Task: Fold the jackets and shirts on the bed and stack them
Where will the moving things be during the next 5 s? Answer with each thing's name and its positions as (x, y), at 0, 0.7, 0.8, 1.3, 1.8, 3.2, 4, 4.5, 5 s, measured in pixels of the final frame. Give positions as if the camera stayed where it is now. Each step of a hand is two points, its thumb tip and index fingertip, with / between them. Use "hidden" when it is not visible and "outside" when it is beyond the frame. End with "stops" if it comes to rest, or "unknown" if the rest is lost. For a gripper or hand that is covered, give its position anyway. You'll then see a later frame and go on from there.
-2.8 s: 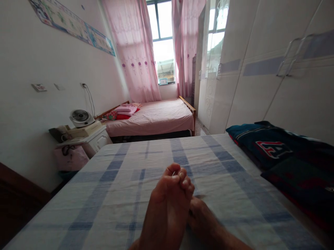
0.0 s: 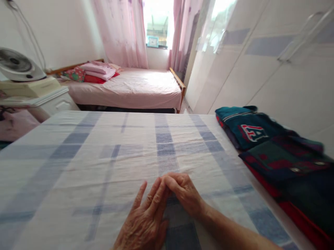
dark plaid shirt: (295, 170) (295, 170) (295, 170) (330, 195) outside (50, 237) (67, 245) outside hidden
left hand: (168, 216)/(173, 188) (160, 203)/(168, 187) (162, 206)/(169, 190) (161, 204)/(167, 187) (162, 208)/(167, 189) unknown
right hand: (166, 177)/(169, 193) (171, 174)/(162, 172) (184, 163)/(176, 155) (307, 164)/(323, 166) (316, 171)/(308, 169) (210, 164)/(202, 160) (209, 164)/(202, 159) (209, 164)/(203, 159) (222, 156)/(214, 150)

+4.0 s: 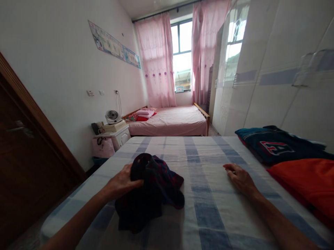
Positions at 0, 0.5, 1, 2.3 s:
dark plaid shirt: (149, 189) (116, 159) hidden (120, 162)
orange shirt: (308, 184) (308, 184) (308, 184) (189, 168)
left hand: (141, 177)/(140, 169) (109, 138)/(106, 136) unknown
right hand: (228, 169)/(224, 167) (228, 169)/(224, 167) (238, 163)/(232, 159) (193, 152)/(198, 163)

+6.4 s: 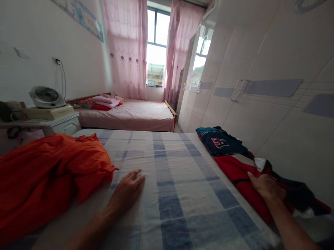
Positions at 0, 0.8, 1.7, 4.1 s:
red zip jacket: (258, 184) (200, 128) (180, 167) (23, 132)
left hand: (140, 182)/(145, 178) (140, 182)/(146, 179) (163, 164)/(164, 156) (60, 118)/(60, 102)
right hand: (249, 171)/(260, 178) (210, 113)/(211, 116) (215, 155)/(212, 155) (206, 161)/(204, 160)

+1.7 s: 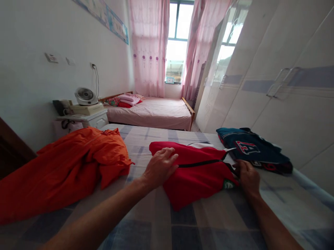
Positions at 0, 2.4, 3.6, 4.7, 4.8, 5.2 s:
red zip jacket: (196, 170) (65, 125) (79, 153) (103, 133) stops
teal varsity jacket with letter A: (252, 147) (252, 147) (252, 147) hidden hidden (243, 140)
left hand: (177, 166)/(179, 157) (89, 115)/(89, 100) (99, 101)/(96, 94) (156, 166)/(159, 162) stops
right hand: (241, 162)/(235, 162) (227, 167)/(224, 166) (227, 167)/(224, 166) unknown

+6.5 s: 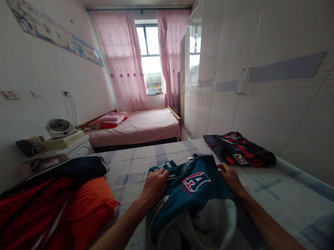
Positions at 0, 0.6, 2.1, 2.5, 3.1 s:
teal varsity jacket with letter A: (190, 198) (144, 184) outside outside (64, 185)
left hand: (166, 179)/(169, 179) (127, 146)/(126, 148) outside outside (112, 195)/(119, 186)

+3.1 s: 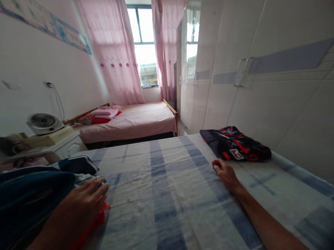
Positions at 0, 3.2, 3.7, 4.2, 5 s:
black and red patterned jacket: (236, 144) (155, 205) hidden hidden (121, 235)
left hand: (99, 199)/(108, 188) (144, 211)/(146, 207) unknown
right hand: (214, 165)/(213, 164) (205, 170)/(204, 171) (206, 171)/(205, 172) (206, 172)/(205, 171) outside/(149, 246)

